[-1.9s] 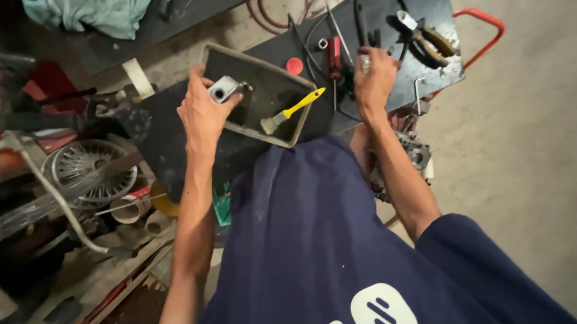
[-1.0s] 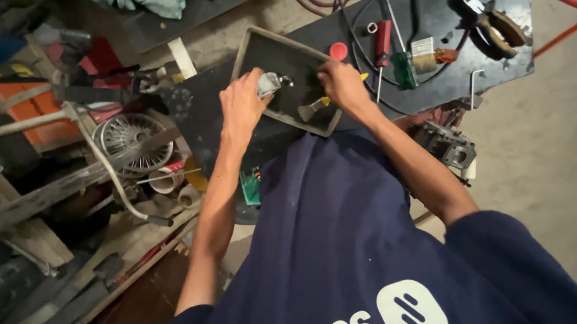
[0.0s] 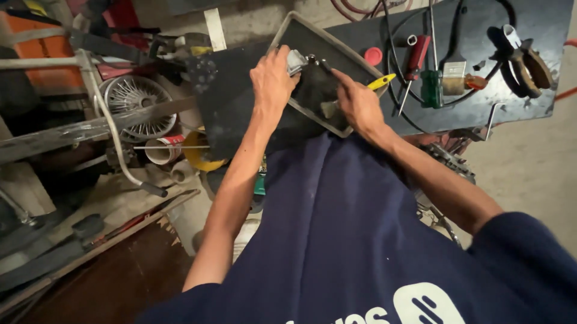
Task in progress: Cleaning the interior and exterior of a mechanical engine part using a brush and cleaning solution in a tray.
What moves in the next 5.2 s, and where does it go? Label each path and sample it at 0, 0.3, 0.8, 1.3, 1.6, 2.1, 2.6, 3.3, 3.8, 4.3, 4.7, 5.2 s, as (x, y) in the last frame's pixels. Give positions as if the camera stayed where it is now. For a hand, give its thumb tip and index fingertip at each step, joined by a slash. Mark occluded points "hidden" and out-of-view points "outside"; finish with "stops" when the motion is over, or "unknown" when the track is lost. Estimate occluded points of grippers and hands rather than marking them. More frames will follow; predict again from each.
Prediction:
small black wire brush: (332, 72) (322, 74) (324, 56) (320, 71) (315, 60) (330, 68) (323, 64) (347, 64) (315, 62) (340, 81) (407, 82) (400, 93)
right hand: (339, 86)/(333, 66) (334, 95)/(325, 73) (334, 74)/(328, 52) (328, 92)/(321, 69) (325, 82)/(318, 58) (340, 88)/(333, 69) (334, 81)/(328, 62) (347, 66)/(350, 68) (326, 72)/(323, 65) (345, 89)/(341, 78) (407, 89)/(408, 82) (403, 94)/(405, 92)

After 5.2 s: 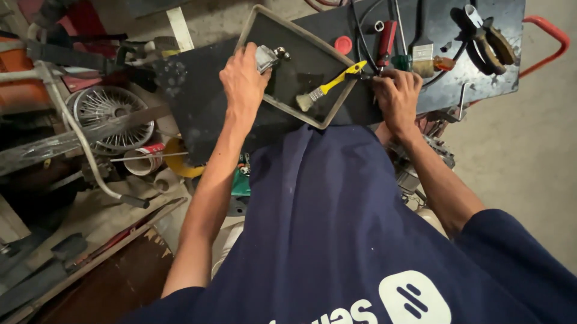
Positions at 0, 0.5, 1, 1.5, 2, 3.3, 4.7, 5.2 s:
yellow-handled paintbrush: (331, 85) (331, 84) (332, 61) (317, 68) (303, 58) (296, 52) (298, 39) (299, 61)
left hand: (268, 71)/(253, 54) (267, 71)/(253, 53) (268, 70)/(252, 54) (266, 74)/(256, 59) (268, 81)/(261, 57) (269, 83)/(262, 58) (269, 84)/(262, 60) (268, 73)/(258, 53)
right hand: (375, 81)/(376, 79) (368, 59)/(373, 55) (348, 41)/(355, 41) (309, 68)/(305, 60) (301, 58)/(297, 53) (285, 54)/(284, 45) (293, 53)/(299, 55) (287, 58)/(280, 50)

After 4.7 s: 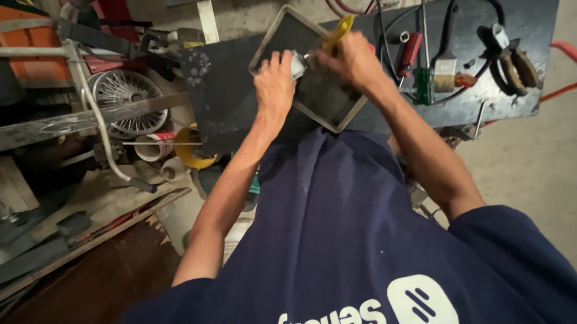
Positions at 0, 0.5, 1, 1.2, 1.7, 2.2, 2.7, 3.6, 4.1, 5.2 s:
silver metal engine part: (297, 65) (293, 60) (293, 56) (291, 58) (296, 59) (294, 59) (293, 57) (294, 58) (294, 58) (290, 54)
yellow-handled paintbrush: (333, 40) (333, 60) (342, 55) (328, 64) (339, 67) (327, 39) (340, 33) (340, 32) (343, 23) (338, 72)
left hand: (291, 82)/(288, 58) (291, 72)/(284, 52) (290, 72)/(284, 51) (291, 70)/(283, 52) (293, 74)/(285, 54) (292, 73)/(285, 53) (293, 72)/(283, 55) (291, 72)/(285, 51) (292, 74)/(285, 55) (287, 70)/(282, 52)
right hand: (320, 54)/(326, 57) (315, 58)/(309, 50) (330, 57)/(323, 49) (312, 66)/(309, 59) (329, 78)/(322, 75) (315, 49)/(315, 43) (318, 44)/(319, 41) (318, 37)/(318, 36) (323, 35)/(321, 31) (318, 83)/(316, 77)

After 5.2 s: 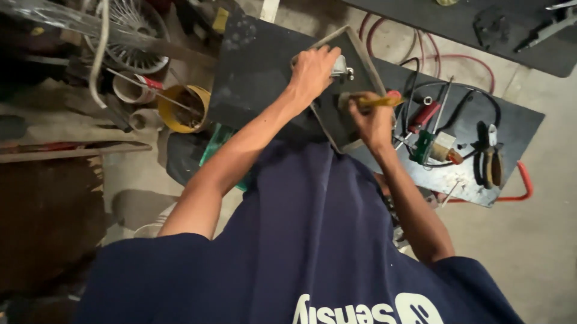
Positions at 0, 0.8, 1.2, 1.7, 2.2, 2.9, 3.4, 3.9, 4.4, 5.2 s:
yellow-handled paintbrush: (370, 102) (367, 74) (366, 73) (373, 84) (388, 76) (401, 128) (396, 132) stops
small black wire brush: (398, 139) (398, 139) (398, 139) (398, 139) (398, 139) (398, 139) (398, 139) (367, 122) (362, 118) (363, 74)
right hand: (352, 102)/(352, 97) (355, 66)/(358, 66) (355, 66)/(356, 64) (356, 75)/(358, 72) (372, 69)/(374, 65) (375, 137)/(374, 134) (411, 145)/(418, 134) (370, 124)/(371, 126) (370, 125)/(366, 117) (367, 90)/(368, 75)

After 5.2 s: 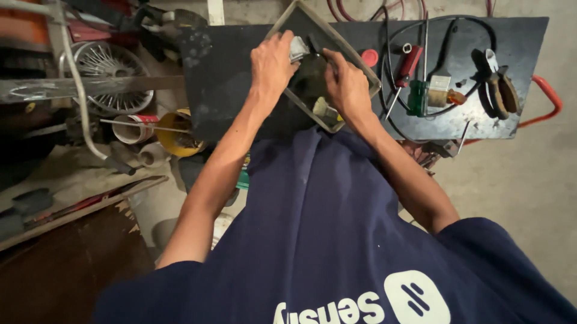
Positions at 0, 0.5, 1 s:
right hand: (329, 68)/(325, 52) (316, 67)/(323, 70) (326, 58)/(329, 60)

